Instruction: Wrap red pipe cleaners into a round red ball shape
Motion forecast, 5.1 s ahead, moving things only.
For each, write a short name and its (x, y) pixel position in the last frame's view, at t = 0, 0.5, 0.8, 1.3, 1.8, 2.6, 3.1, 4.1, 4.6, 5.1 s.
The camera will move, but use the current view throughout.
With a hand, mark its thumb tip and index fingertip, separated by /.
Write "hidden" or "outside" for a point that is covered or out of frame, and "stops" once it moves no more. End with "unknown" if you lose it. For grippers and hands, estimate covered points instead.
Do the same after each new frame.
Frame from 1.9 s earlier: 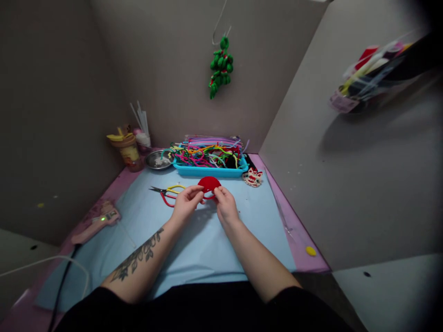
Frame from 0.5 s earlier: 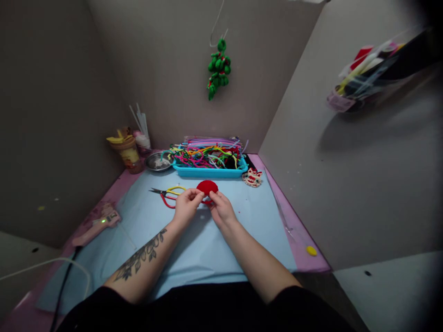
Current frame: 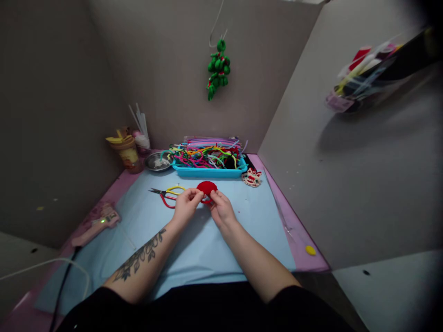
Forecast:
red round pipe cleaner piece: (207, 189) (206, 187) (204, 188) (205, 185) (205, 185) (205, 185) (198, 185) (206, 188) stops
left hand: (204, 193)/(202, 195) (200, 191)/(198, 192) (199, 190)/(191, 189) (201, 191)/(190, 188) (199, 189)/(191, 193) (200, 191)/(193, 192) (197, 190)/(185, 188) (206, 197)/(199, 190) stops
right hand: (211, 191)/(211, 192) (210, 193)/(214, 199) (210, 193)/(212, 197) (211, 191)/(212, 193) (201, 198)/(202, 195) (202, 197)/(204, 194) (212, 191)/(213, 188) (210, 192)/(213, 199) stops

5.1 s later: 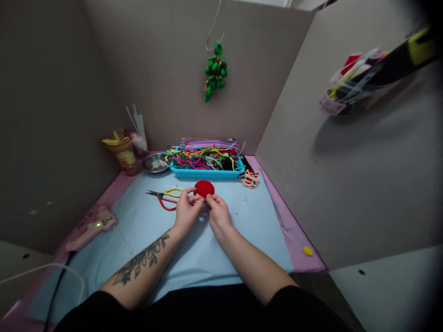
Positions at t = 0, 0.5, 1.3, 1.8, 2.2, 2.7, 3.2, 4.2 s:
red round pipe cleaner piece: (204, 189) (204, 191) (202, 190) (204, 190) (204, 190) (191, 187) (190, 188) hidden
pink hot glue gun: (96, 227) (96, 227) (96, 227) (96, 227) (96, 227) (96, 227) (98, 227) (203, 164)
left hand: (204, 199)/(197, 191) (205, 199)/(198, 193) (201, 196)/(192, 190) (204, 198)/(196, 191) (205, 200)/(197, 195) (195, 193)/(186, 193) (192, 193)/(185, 194) unknown
right hand: (208, 194)/(209, 200) (207, 194)/(210, 200) (206, 197)/(205, 199) (208, 195)/(208, 200) (208, 195)/(209, 200) (204, 194)/(206, 190) (55, 264)/(73, 257) (183, 185)/(198, 176)

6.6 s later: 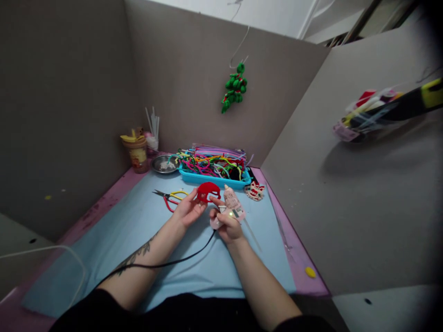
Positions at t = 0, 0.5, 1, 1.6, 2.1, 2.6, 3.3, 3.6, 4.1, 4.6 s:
red round pipe cleaner piece: (208, 191) (200, 185) (204, 190) (205, 190) (205, 190) (204, 190) (204, 189) (204, 189) (209, 192) (205, 192)
pink hot glue gun: (231, 207) (223, 215) (221, 216) (222, 216) (222, 216) (221, 217) (223, 218) (222, 219) (171, 222) (101, 226)
left hand: (199, 190)/(201, 189) (189, 189)/(190, 187) (195, 190)/(195, 189) (194, 191)/(195, 190) (194, 190)/(195, 190) (192, 191)/(195, 190) (193, 191)/(195, 189) (193, 191)/(194, 189) (201, 193)/(200, 190) (197, 191)/(196, 189)
right hand: (218, 215)/(220, 193) (210, 219)/(211, 214) (210, 219)/(208, 210) (210, 219)/(207, 217) (210, 220)/(207, 217) (208, 221)/(206, 215) (210, 223)/(209, 214) (210, 226)/(207, 213) unknown

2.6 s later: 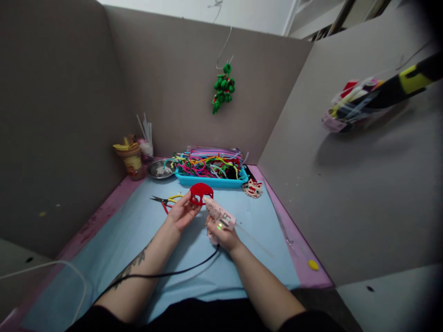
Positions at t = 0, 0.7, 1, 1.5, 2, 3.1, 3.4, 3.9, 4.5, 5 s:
red round pipe cleaner piece: (201, 192) (201, 191) (201, 192) (206, 194) (202, 194) (207, 197) stops
pink hot glue gun: (220, 218) (222, 219) (221, 220) (170, 227) (100, 238) (112, 233) stops
left hand: (190, 194)/(192, 193) (190, 194)/(192, 192) (190, 195)/(191, 192) (199, 196)/(197, 192) (195, 194)/(194, 192) (197, 198)/(201, 192) (198, 199)/(201, 193) (200, 199)/(202, 195) (202, 199)/(203, 194) (200, 195)/(202, 192)

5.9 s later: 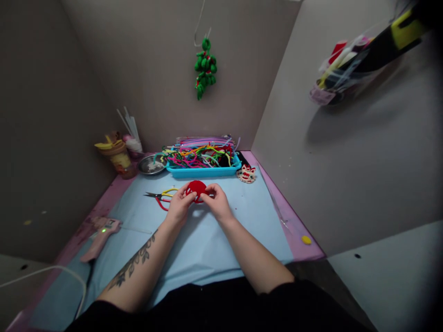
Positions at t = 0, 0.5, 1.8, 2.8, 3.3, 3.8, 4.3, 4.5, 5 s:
red round pipe cleaner piece: (197, 189) (197, 190) (194, 188) (200, 188) (199, 187) (185, 183) (186, 183) (185, 184) (182, 182)
left hand: (198, 193)/(195, 183) (199, 193)/(196, 184) (189, 189)/(186, 179) (197, 192)/(191, 181) (195, 190)/(188, 182) (179, 185)/(175, 181) (178, 186)/(173, 176) (178, 187)/(173, 177) (174, 184)/(171, 178)
right hand: (202, 194)/(206, 191) (202, 195)/(207, 190) (202, 193)/(201, 189) (201, 193)/(203, 185) (206, 192)/(205, 187) (224, 188)/(230, 179) (211, 201)/(224, 180) (210, 194)/(224, 180) (225, 177)/(222, 181)

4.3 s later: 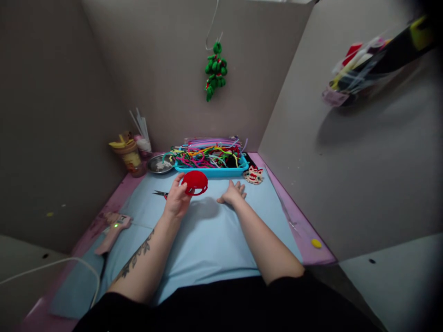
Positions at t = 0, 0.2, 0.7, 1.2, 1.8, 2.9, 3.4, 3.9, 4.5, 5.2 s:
red round pipe cleaner piece: (195, 182) (195, 182) (191, 181) (197, 182) (207, 184) (205, 184) (204, 186) (214, 181) (233, 174) (232, 174)
left hand: (188, 184)/(183, 175) (188, 184)/(183, 175) (183, 182)/(180, 176) (191, 185)/(189, 179) (202, 189)/(195, 180) (200, 188)/(192, 180) (199, 188)/(192, 182) (192, 185)/(191, 182) (204, 205)/(205, 202) (201, 207)/(199, 206)
right hand: (218, 201)/(231, 181) (217, 194)/(230, 181) (233, 177)/(230, 181) (209, 193)/(208, 189) (212, 188)/(211, 184) (208, 191)/(208, 186) (206, 191)/(207, 187) (218, 185)/(219, 184) (237, 179)/(239, 179) (236, 179)/(238, 178)

